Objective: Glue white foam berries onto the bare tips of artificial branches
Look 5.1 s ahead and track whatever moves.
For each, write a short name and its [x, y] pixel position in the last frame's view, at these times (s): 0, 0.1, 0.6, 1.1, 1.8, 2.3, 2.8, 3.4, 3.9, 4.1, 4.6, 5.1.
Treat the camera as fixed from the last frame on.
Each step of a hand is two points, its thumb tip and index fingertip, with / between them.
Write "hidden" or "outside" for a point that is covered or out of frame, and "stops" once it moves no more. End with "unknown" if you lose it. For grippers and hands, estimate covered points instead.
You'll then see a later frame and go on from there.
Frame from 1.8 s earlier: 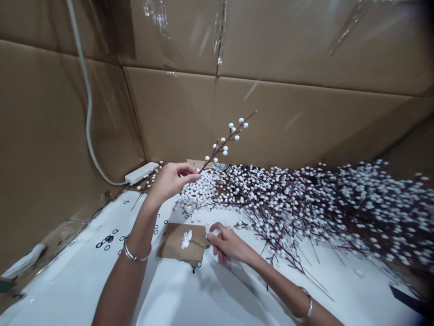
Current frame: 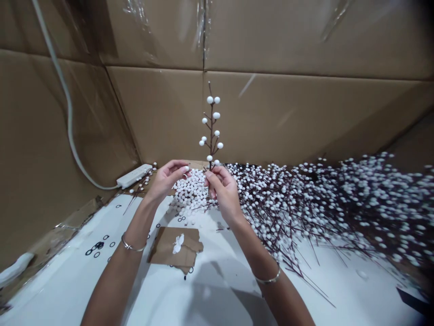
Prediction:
brown branch with white berries: [211, 145] [207, 147] [204, 148] [206, 149] [210, 151] [209, 151] [206, 148] [214, 151] [227, 159] [225, 160] [221, 167] [208, 180]
white foam berry: [186, 168] [186, 166] [195, 166] [199, 168] [201, 169] [201, 170] [199, 167] hidden hidden hidden hidden hidden
left hand: [187, 170]/[188, 164] [187, 168]/[188, 160] [195, 167]/[194, 162] [198, 169]/[196, 165] [200, 172]/[197, 168] [200, 173]/[196, 170] [200, 174]/[196, 163] [207, 184]/[207, 185] [196, 183]/[198, 187] [187, 193]/[187, 194] [188, 191]/[187, 191] [187, 167]/[188, 162]
right hand: [208, 171]/[210, 176] [204, 174]/[206, 177] [202, 177]/[205, 178] [203, 177]/[207, 178] [205, 175]/[210, 181] [203, 176]/[209, 181] [204, 174]/[206, 177] [216, 170]/[217, 162] [222, 165]/[222, 164] [220, 166]/[222, 164] [218, 167]/[219, 167] [202, 176]/[202, 175]

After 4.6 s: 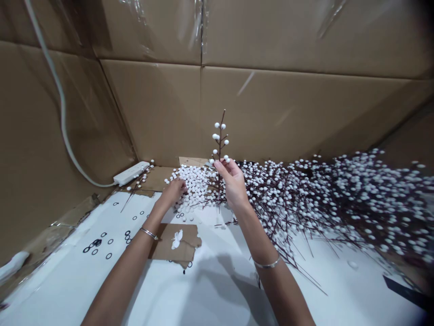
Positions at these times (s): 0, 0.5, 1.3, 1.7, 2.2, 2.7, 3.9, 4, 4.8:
brown branch with white berries: [220, 163] [207, 176] [209, 175] [209, 175] [209, 174] [208, 173] [218, 168] [224, 172] [224, 177]
white foam berry: hidden [185, 162] [196, 164] [198, 164] [198, 164] [198, 165] hidden hidden hidden
left hand: [186, 188]/[186, 189] [186, 163]/[186, 158] [195, 165]/[193, 162] [197, 165]/[194, 163] [198, 166]/[194, 164] [199, 168]/[195, 166] [214, 192]/[211, 196] [217, 195]/[213, 199] [187, 194]/[190, 195]
right hand: [216, 163]/[217, 163] [201, 172]/[201, 172] [202, 172]/[209, 176] [203, 172]/[209, 176] [203, 171]/[206, 173] [203, 172]/[205, 172] [231, 157]/[229, 152] [232, 156]/[232, 154] [225, 160]/[226, 158]

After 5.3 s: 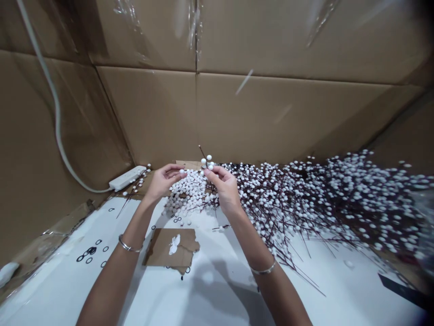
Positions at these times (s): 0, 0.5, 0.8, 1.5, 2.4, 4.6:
brown branch with white berries: [212, 186] [208, 188] [208, 189] [208, 189] [209, 189] [222, 191]
white foam berry: [182, 171] [189, 167] [191, 168] [194, 168] [196, 169] hidden
left hand: [186, 175]/[184, 169] [192, 171]/[187, 165] [195, 173]/[189, 166] [198, 174]/[191, 168] [200, 174]/[191, 170] [182, 203]/[182, 204]
right hand: [205, 171]/[206, 170] [200, 175]/[202, 175] [201, 175]/[203, 176] [202, 174]/[204, 177] [203, 175]/[204, 175] [226, 163]/[222, 169]

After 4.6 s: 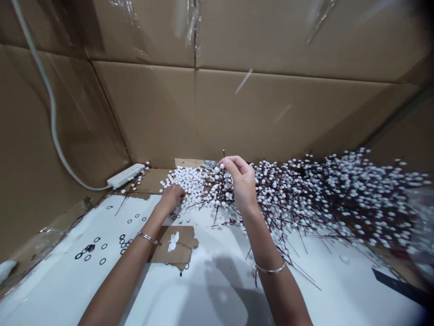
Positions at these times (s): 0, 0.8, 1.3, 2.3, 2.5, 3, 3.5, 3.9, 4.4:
brown branch with white berries: [221, 188] [210, 196] [206, 198] [209, 196] [208, 197] [209, 197] [210, 196] [211, 196] [206, 192]
white foam berry: hidden [186, 167] [190, 165] [193, 163] [193, 164] [194, 165] [195, 166] [197, 166] [212, 154]
left hand: [181, 200]/[181, 202] [189, 168]/[191, 162] [193, 166]/[191, 160] [192, 164]/[191, 161] [193, 165]/[191, 163] [195, 166]/[192, 164] [196, 167]/[193, 165] [198, 168]/[195, 167] [207, 194]/[211, 175]
right hand: [226, 160]/[221, 166] [205, 169]/[201, 178] [206, 167]/[203, 177] [202, 173]/[201, 180] [201, 173]/[200, 180] [201, 173]/[200, 180] [201, 172]/[199, 178] [201, 172]/[198, 176] [214, 163]/[208, 167]

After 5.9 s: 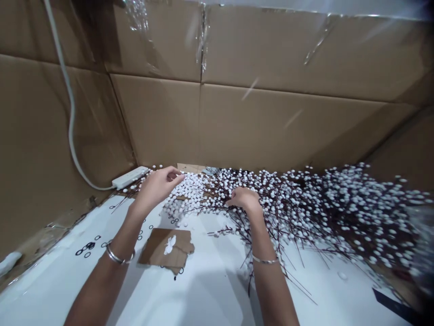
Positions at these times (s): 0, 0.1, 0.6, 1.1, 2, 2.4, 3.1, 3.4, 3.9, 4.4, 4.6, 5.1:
brown branch with white berries: hidden hidden [243, 197] [219, 202] [157, 154] [159, 151] [188, 145] [188, 145] [189, 145] [203, 151] stops
small cardboard glue applicator strip: [183, 246] [183, 246] [183, 246] [183, 246] [181, 245] [188, 209] [197, 168] [196, 169] [202, 166] [217, 159] stops
right hand: [228, 204]/[232, 201] [230, 205]/[232, 201] [240, 181]/[241, 186] [215, 182]/[214, 188] [189, 254]/[197, 249] [194, 216]/[197, 218] [204, 180]/[203, 182] [203, 182]/[201, 184] [207, 178]/[206, 181] [221, 172]/[219, 175] [219, 172]/[218, 176] [217, 173]/[217, 178]

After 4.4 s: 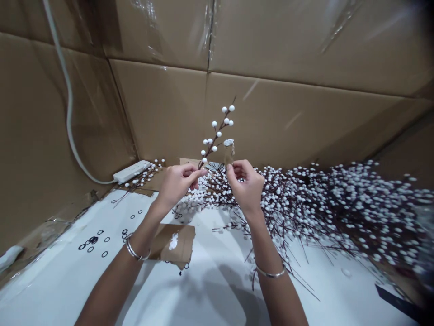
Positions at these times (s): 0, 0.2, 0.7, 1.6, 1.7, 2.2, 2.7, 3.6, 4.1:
brown branch with white berries: [212, 145] [213, 147] [214, 146] [211, 146] [212, 148] [217, 157] [217, 158] [215, 157] [219, 161]
small cardboard glue applicator strip: [229, 153] [227, 154] [226, 154] [246, 150] [251, 148] [250, 148] [248, 148] [271, 144] [269, 147]
left hand: [207, 171]/[202, 180] [208, 171]/[202, 182] [207, 171]/[201, 181] [204, 170]/[196, 176] stops
right hand: [231, 167]/[229, 170] [229, 167]/[227, 171] [227, 168]/[226, 173] [243, 164]/[242, 170] [248, 163]/[246, 169] [249, 163]/[246, 166] [249, 164]/[246, 166] [266, 160]/[263, 162] [266, 160]/[264, 162]

